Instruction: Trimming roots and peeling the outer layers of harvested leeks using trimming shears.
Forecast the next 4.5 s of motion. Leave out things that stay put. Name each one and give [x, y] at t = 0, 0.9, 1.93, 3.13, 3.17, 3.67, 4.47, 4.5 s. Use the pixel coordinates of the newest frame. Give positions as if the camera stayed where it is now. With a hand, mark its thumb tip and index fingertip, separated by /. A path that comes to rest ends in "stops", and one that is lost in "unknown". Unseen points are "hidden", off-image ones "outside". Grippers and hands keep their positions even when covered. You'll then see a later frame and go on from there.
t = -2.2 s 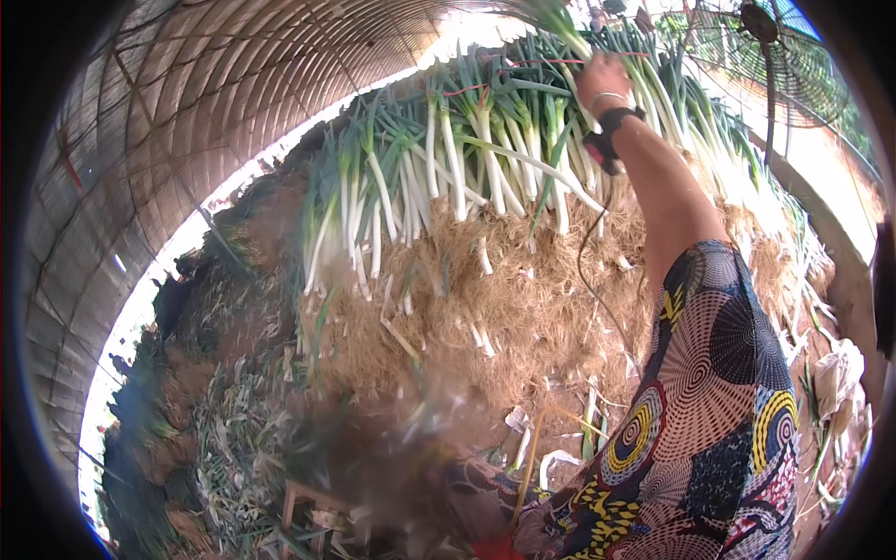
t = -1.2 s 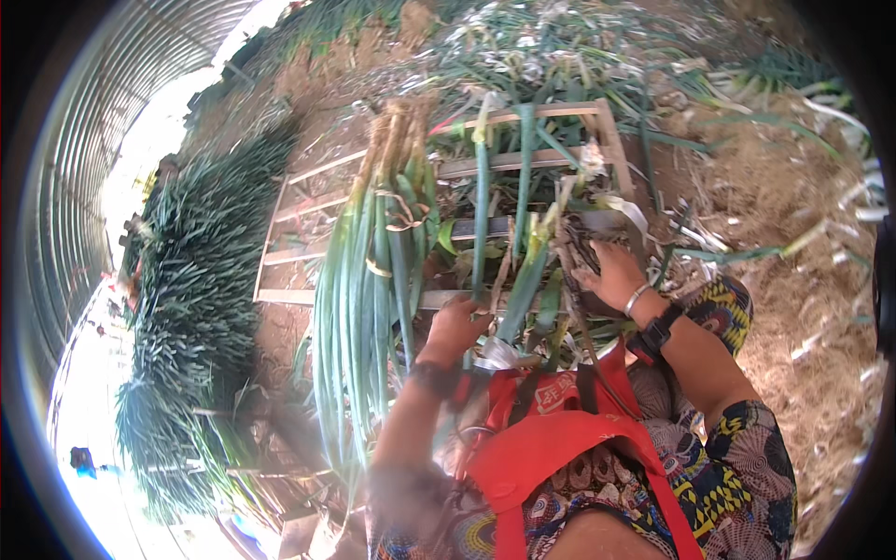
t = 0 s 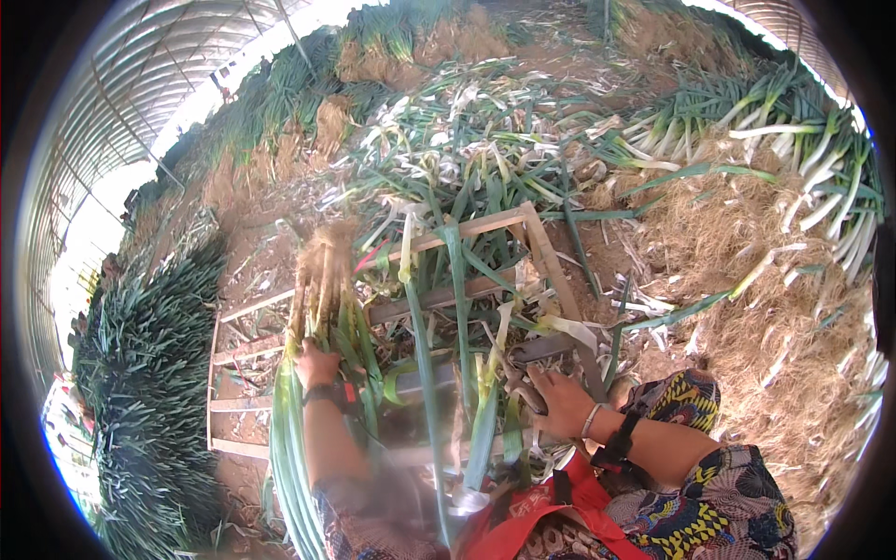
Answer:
metal trimming shears: [524, 388] [523, 378] [473, 422] [476, 461] [475, 464] [474, 451] [469, 450] [473, 466]
long green and white leek: [322, 343] [423, 420] [435, 442] [414, 443] [414, 438] [415, 429] [427, 448] [424, 452]
left hand: [335, 356]/[306, 340] [436, 453]/[411, 433] [453, 461]/[417, 434] [420, 463]/[411, 453] [422, 462]/[412, 451] [437, 450]/[402, 439] [447, 461]/[427, 448] [441, 461]/[424, 446]
right hand: [537, 420]/[535, 367] [531, 409]/[540, 362] [498, 455]/[508, 435] [520, 486]/[509, 455] [516, 484]/[505, 454] [507, 469]/[506, 447] [508, 468]/[508, 446] [521, 481]/[519, 457]

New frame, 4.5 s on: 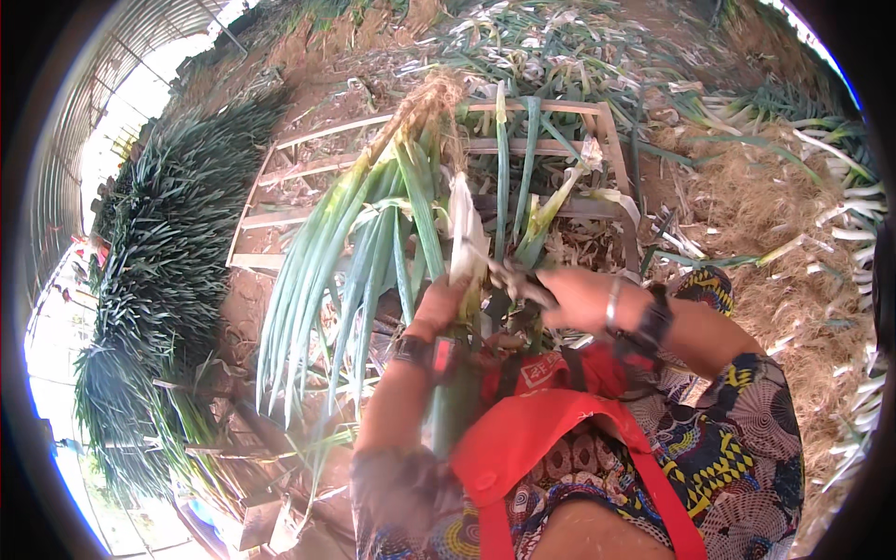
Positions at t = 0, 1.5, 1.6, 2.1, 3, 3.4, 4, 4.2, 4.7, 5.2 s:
long green and white leek: [462, 277] [433, 334] [421, 343] [409, 316] hidden hidden hidden hidden hidden hidden
leek skin with three leaves: hidden [589, 174] [604, 184] [592, 180] stops
left hand: [476, 289]/[462, 274] [423, 362]/[421, 366] [411, 367]/[408, 368] [424, 318]/[426, 303] [515, 260]/[510, 234] [550, 249]/[546, 232] [476, 269]/[464, 251] [484, 274]/[471, 254] [394, 172]/[390, 177] [386, 175]/[371, 179]
right hand: [555, 312]/[559, 290] [594, 147]/[601, 147] [599, 148]/[611, 148] [532, 304]/[544, 284] [831, 416]/[831, 417] unknown

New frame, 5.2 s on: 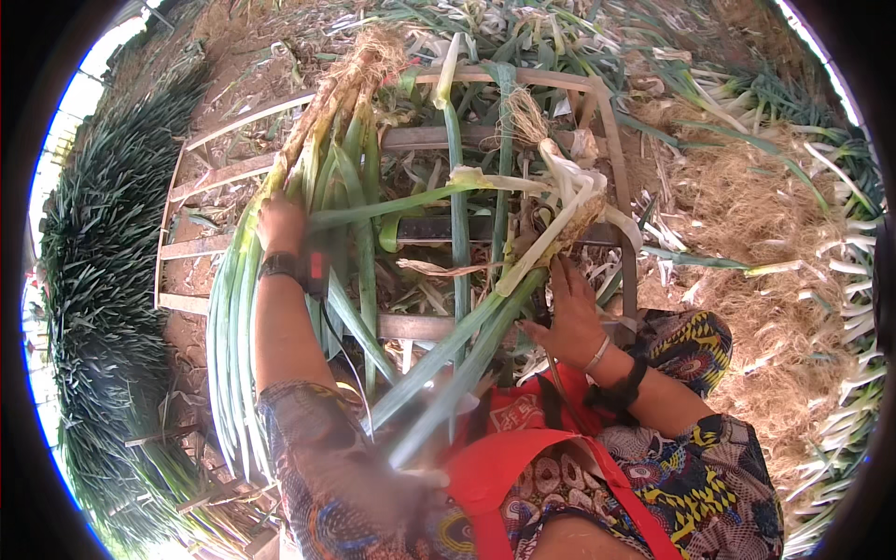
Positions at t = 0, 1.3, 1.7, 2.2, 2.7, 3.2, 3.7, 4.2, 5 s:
metal trimming shears: hidden [524, 160] hidden hidden hidden hidden [562, 297] [525, 335] [507, 354]
long green and white leek: hidden [311, 205] [316, 201] [309, 269] [357, 376] [361, 446] [464, 378] [462, 350] [435, 357]
leek skin with three leaves: [577, 189] [534, 33] [503, 167] stops
left hand: [299, 188]/[283, 193] [318, 200]/[301, 197] [308, 205]/[292, 206] [310, 294]/[294, 282] [353, 387]/[349, 364] [355, 437]/[335, 388] [456, 349]/[423, 317] [463, 330]/[431, 313] [434, 339]/[409, 333]
right hand: [533, 320]/[561, 261] outside [514, 302]/[526, 276] [484, 238]/[499, 224] [603, 381]/[599, 361] [560, 296]/[585, 262] [578, 352]/[585, 310] [540, 377]/[548, 352] [543, 406]/[551, 377]

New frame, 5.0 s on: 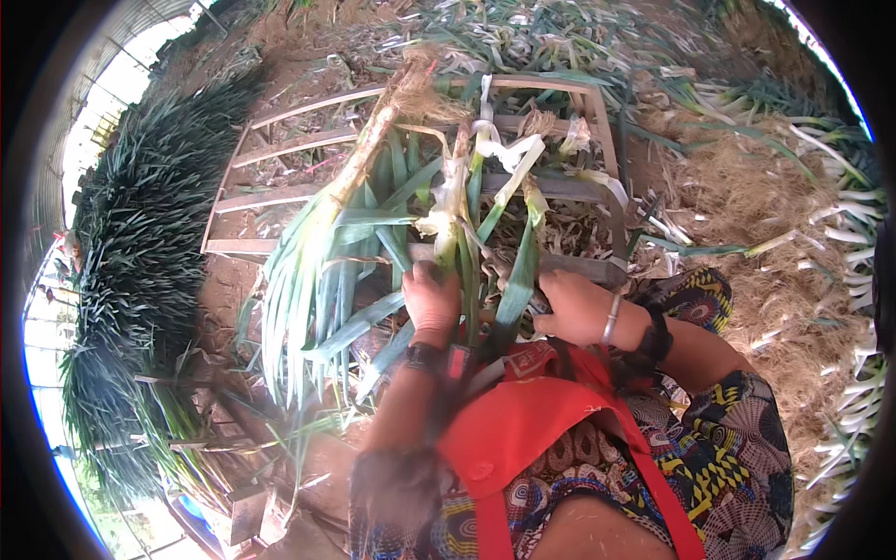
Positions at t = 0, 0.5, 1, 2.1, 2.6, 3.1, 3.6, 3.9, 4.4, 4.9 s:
metal trimming shears: [510, 277] [509, 234] [492, 266] [484, 214] [508, 270] [524, 245] [540, 222] [548, 209] [505, 289] [488, 324]
long green and white leek: [447, 249] [440, 243] [448, 251] [444, 266] [430, 278] [443, 287] stops
long green and white leek: hidden hidden hidden hidden hidden hidden [327, 223] [353, 212] [428, 240] [417, 253]
left hand: [450, 274]/[430, 268] [454, 263]/[416, 250] [464, 273]/[428, 255] [441, 304]/[442, 302] [428, 300]/[427, 298] [388, 264]/[388, 266] [322, 243]/[316, 236] [361, 230]/[346, 222] [431, 252]/[420, 244] [406, 272]/[402, 266]
right hand: [539, 320]/[546, 296] [526, 274]/[536, 257] [537, 317]/[525, 287] [507, 258]/[491, 229] [538, 305]/[534, 278] [568, 227]/[574, 206] [569, 236]/[577, 212] [560, 258]/[561, 235] [544, 335]/[534, 307] [540, 378]/[536, 355]

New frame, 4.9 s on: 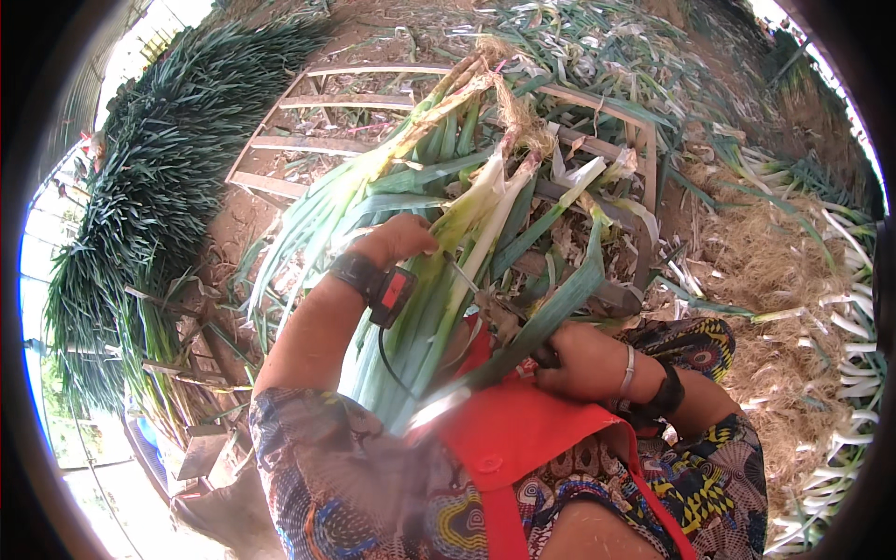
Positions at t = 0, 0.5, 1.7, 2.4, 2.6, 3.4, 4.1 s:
metal trimming shears: [504, 316] [512, 316] [526, 259] [533, 190] [520, 260] [525, 235] [529, 222]
long green and white leek: [465, 280] [465, 280] [465, 280] [465, 280] [465, 280] [484, 235] [487, 229]
long green and white leek: [448, 232] [448, 239] [461, 230] [469, 219] [452, 224] [457, 220] [458, 217]
left hand: [432, 248]/[428, 241] [430, 247]/[427, 245] [451, 254]/[440, 233] [478, 255]/[458, 231] [460, 247]/[440, 230] [469, 239]/[453, 226] [483, 242]/[455, 229]
right hand: [543, 381]/[544, 357] [556, 377]/[548, 346] [550, 305]/[546, 281] [533, 244]/[546, 240] [535, 306]/[535, 284] [538, 270]/[538, 253] [539, 274]/[537, 252]

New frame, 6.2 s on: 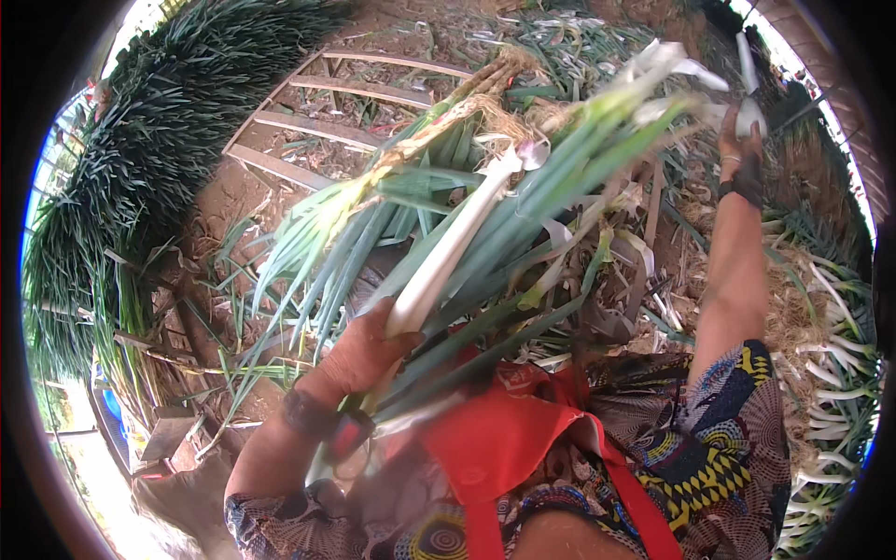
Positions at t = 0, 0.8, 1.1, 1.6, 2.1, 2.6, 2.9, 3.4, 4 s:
long green and white leek: [423, 305] [455, 352] [435, 353] [447, 357] [440, 375] [381, 397] [309, 421] [500, 310] [814, 371]
long green and white leek: [412, 298] [439, 333] [418, 333] [424, 342] [416, 354] [365, 378] [303, 408] [430, 301] [726, 249]
unpeeled leek with roots: [361, 188] [361, 188] [361, 188] [361, 188] [361, 188] [358, 205] [382, 188] [438, 157] hidden
bunch of outer leek leaves: [595, 126] [475, 222] [475, 222] [475, 222] [475, 222] [475, 222] [475, 222] [475, 222] hidden
left hand: [417, 343]/[399, 325] [448, 373]/[449, 346] [423, 376]/[424, 345] [428, 378]/[420, 350] [420, 393]/[422, 362] [365, 421]/[361, 396] [308, 450]/[307, 421] [386, 324]/[389, 301] [713, 276]/[761, 284]
right hand: [695, 107]/[683, 106] [570, 156]/[575, 155] [608, 179]/[610, 167] [532, 231]/[529, 216] [587, 194]/[589, 168] [535, 209]/[535, 205] [584, 163]/[584, 156] [528, 336]/[519, 300] [661, 365]/[679, 347]

